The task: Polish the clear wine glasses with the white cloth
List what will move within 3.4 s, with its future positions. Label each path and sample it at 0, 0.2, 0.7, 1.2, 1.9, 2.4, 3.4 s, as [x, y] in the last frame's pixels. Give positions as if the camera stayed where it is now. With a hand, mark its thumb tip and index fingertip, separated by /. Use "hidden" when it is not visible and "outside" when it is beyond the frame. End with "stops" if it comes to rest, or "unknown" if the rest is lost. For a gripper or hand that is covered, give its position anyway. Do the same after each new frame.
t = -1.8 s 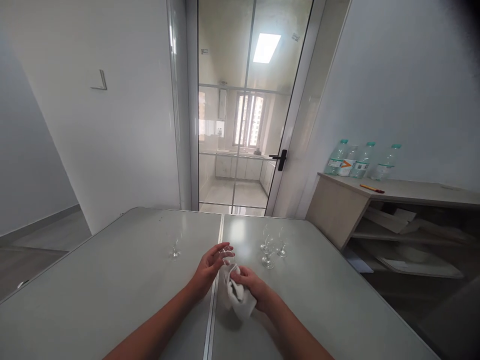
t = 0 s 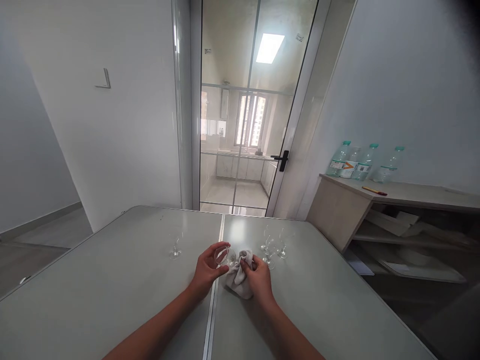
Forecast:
white cloth: [239, 278] [240, 279] [239, 281] [238, 287] [241, 289] [239, 302] [282, 295]
clear wine glass: [227, 258] [226, 258] [225, 258] [224, 258] [223, 257] [227, 263] [266, 262]
left hand: [228, 267]/[224, 244] [227, 266]/[224, 244] [226, 264]/[223, 243] [225, 261]/[222, 241] [224, 258]/[219, 240] [230, 267]/[227, 247] [228, 257]/[228, 254]
right hand: [241, 259]/[240, 260] [243, 256]/[242, 261] [241, 262]/[241, 260] [238, 264]/[239, 266] [241, 260]/[244, 272] [230, 276]/[229, 274] [263, 273]/[262, 273]

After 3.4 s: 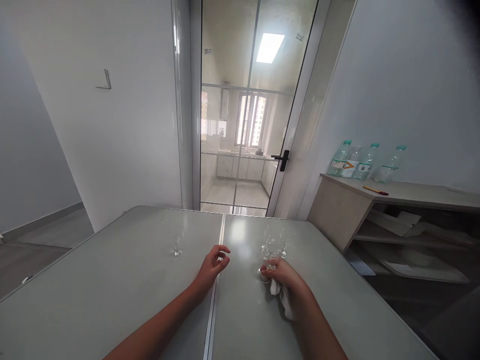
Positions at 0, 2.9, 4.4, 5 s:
white cloth: [283, 296] [279, 293] [245, 277] [241, 271]
clear wine glass: [267, 262] [278, 256] stops
clear wine glass: [177, 244] [177, 244] [228, 257] [230, 265]
left hand: [229, 257]/[229, 254] [218, 256]/[219, 259] [229, 263]/[232, 246] [229, 273]/[240, 256]
right hand: [264, 274]/[263, 274] [270, 280]/[275, 280] [253, 256]/[247, 251] [252, 256]/[255, 261]

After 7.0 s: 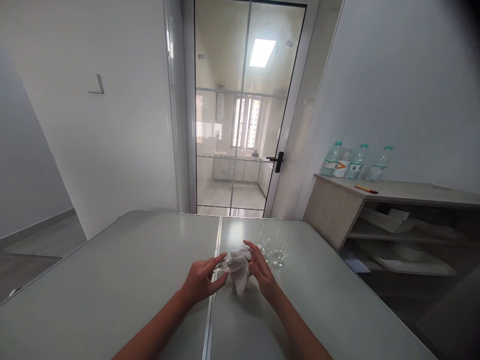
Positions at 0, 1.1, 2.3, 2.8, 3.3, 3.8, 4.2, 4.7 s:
white cloth: [239, 269] [243, 262] [242, 280] [246, 267] [241, 272] [240, 251] [249, 262] [250, 259]
clear wine glass: [229, 265] [234, 269] [235, 268] [237, 270] [236, 279] [229, 257] [231, 270] [234, 278]
left hand: [223, 273]/[228, 255] [230, 278]/[234, 259] [229, 278]/[235, 262] [231, 279]/[235, 260] [232, 289]/[232, 275] [227, 259]/[220, 261] [227, 279]/[221, 276] [231, 283]/[222, 279]
right hand: [250, 260]/[244, 243] [244, 268]/[237, 259] [256, 247]/[244, 245] [250, 253]/[242, 251] [251, 256]/[241, 257] [242, 260]/[239, 243] [235, 275]/[224, 264] unknown

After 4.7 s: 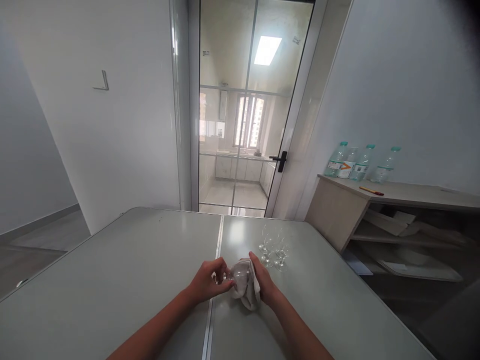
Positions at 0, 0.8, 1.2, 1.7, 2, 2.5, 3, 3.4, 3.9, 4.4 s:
white cloth: [252, 258] [253, 254] [245, 282] [231, 275] [231, 282] [231, 287] [234, 292] [231, 294] [234, 293] [237, 283]
clear wine glass: [235, 276] [229, 262] [236, 274] [233, 259] [233, 258] [225, 256] [225, 261] [225, 258] [229, 262] [226, 259]
left hand: [232, 282]/[223, 277] [230, 265]/[225, 271] [233, 282]/[226, 286] [232, 263]/[229, 273] [232, 263]/[228, 271] [221, 252]/[223, 244] [223, 257]/[223, 243] [220, 255]/[219, 242] [224, 266]/[225, 245] [221, 258]/[221, 243]

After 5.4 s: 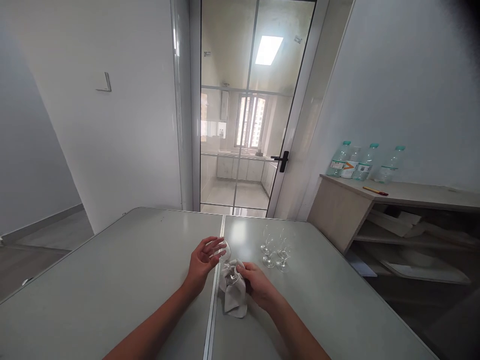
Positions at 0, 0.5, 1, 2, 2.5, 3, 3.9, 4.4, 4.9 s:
white cloth: [234, 292] [240, 292] [245, 275] [237, 298] [249, 284] [279, 289] outside [289, 319] [286, 312]
clear wine glass: [226, 258] [229, 265] [228, 266] [225, 258] [254, 257] [278, 262] [317, 293] [287, 276] [281, 268]
left hand: [218, 258]/[217, 240] [228, 273]/[225, 250] [225, 267]/[222, 246] [220, 261]/[218, 242] [214, 251]/[221, 247] [225, 256]/[227, 260] [230, 262]/[231, 267] [230, 263]/[232, 269] [233, 265]/[233, 270]
right hand: [235, 266]/[233, 275] [235, 267]/[234, 271] [241, 261]/[243, 267] [227, 283]/[226, 273] [244, 261]/[246, 271] [275, 271]/[278, 281] [298, 300]/[300, 318] [282, 279]/[285, 290] [284, 281]/[285, 278]

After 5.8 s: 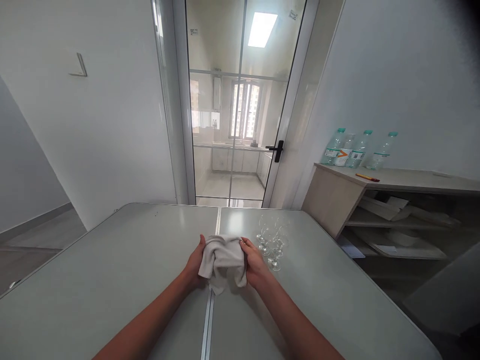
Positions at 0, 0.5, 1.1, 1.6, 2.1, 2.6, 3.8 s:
white cloth: [223, 261] [225, 249] [232, 247] [297, 331] [288, 323] [272, 326] [275, 294]
clear wine glass: [275, 257] [275, 257] [275, 257] [275, 257] [266, 255] [233, 259] [172, 229]
left hand: [206, 235]/[218, 247] [207, 236]/[207, 226] [215, 244]/[215, 249] [216, 243]/[217, 248] [231, 262]/[230, 265] [238, 271]/[238, 266] [178, 233]/[174, 231]
right hand: [240, 239]/[239, 240] [246, 239]/[243, 231] [253, 236]/[251, 239] [275, 268]/[282, 277] [266, 262]/[267, 263] [238, 272]/[236, 274] [278, 250]/[278, 248]

